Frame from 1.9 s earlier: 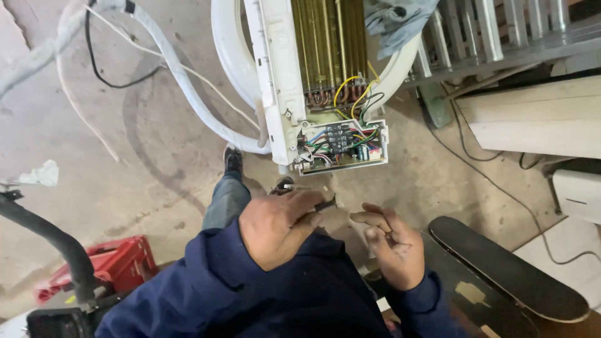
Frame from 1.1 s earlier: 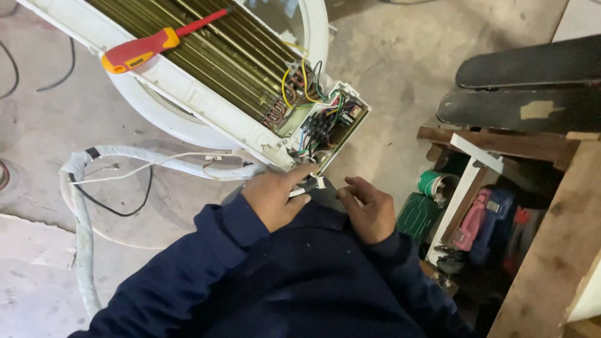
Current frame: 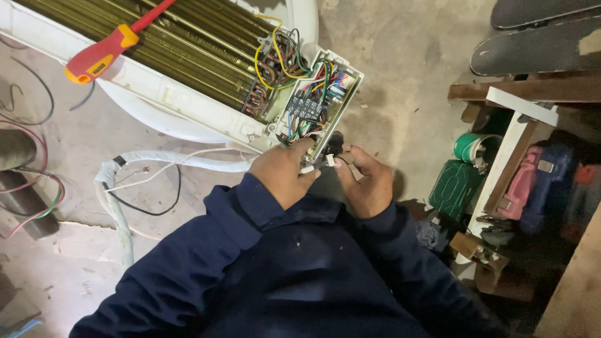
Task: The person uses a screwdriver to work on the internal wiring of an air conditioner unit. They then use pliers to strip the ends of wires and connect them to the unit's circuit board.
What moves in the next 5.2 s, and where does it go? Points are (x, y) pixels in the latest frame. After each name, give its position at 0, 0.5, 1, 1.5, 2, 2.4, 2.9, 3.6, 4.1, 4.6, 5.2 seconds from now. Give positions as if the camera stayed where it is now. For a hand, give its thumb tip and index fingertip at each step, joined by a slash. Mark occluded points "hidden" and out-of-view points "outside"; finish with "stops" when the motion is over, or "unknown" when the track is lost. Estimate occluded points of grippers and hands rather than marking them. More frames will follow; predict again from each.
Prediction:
white cable with connector and small plastic module: (313, 167) (313, 163) (312, 163) (314, 163) (316, 162) (315, 162) (317, 162) (314, 157) (312, 160) (300, 180) (321, 155)
left hand: (317, 172)/(313, 143) (319, 168)/(310, 142) (319, 168)/(319, 143) (318, 166)/(321, 144) (321, 165)/(325, 146) (320, 164)/(317, 141) (322, 162)/(322, 128) (323, 159)/(324, 132) (319, 164)/(321, 133) (308, 187)/(308, 150) (344, 153)/(373, 173)
right hand: (338, 163)/(344, 148) (336, 164)/(339, 150) (331, 164)/(331, 152) (329, 155)/(331, 137) (329, 150)/(331, 134) (330, 154)/(339, 129) (329, 157)/(332, 136) (327, 156)/(329, 141) (327, 155)/(330, 135) (339, 155)/(340, 144) (329, 207)/(329, 182)

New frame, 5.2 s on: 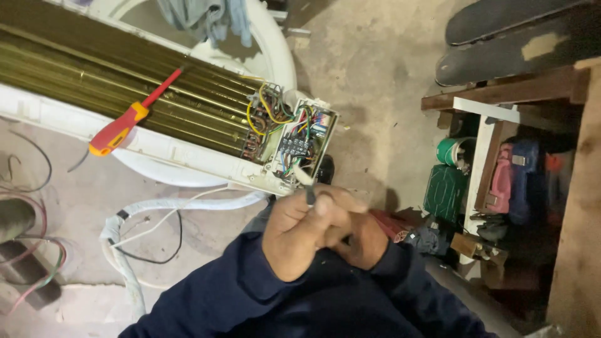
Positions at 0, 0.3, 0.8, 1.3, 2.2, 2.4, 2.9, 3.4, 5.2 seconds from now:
white cable with connector and small plastic module: (310, 195) (347, 203) (565, 207) (576, 189) hidden hidden hidden hidden hidden
left hand: (326, 203)/(355, 214) (256, 183)/(286, 182) (340, 224)/(333, 216) (339, 223)/(333, 212) (285, 280)/(276, 262) (221, 291)/(215, 277) outside outside outside
right hand: (326, 237)/(322, 213) (391, 230)/(394, 216) outside (600, 236)/(578, 227) (377, 182)/(390, 146) (264, 246)/(256, 227) outside outside outside

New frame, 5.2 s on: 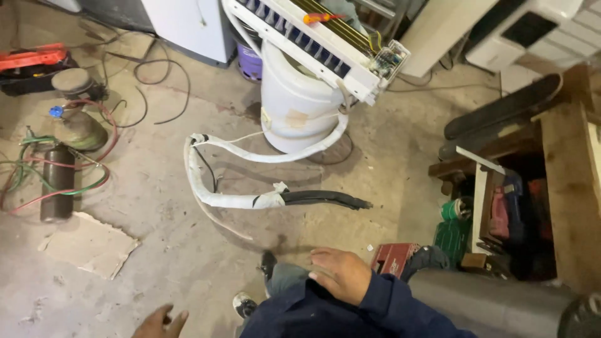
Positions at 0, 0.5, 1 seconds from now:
left hand: (183, 320)/(170, 310) (321, 238)/(315, 231) (372, 172)/(366, 172)
right hand: (314, 279)/(311, 263) (401, 230)/(396, 213) (441, 164)/(432, 151)

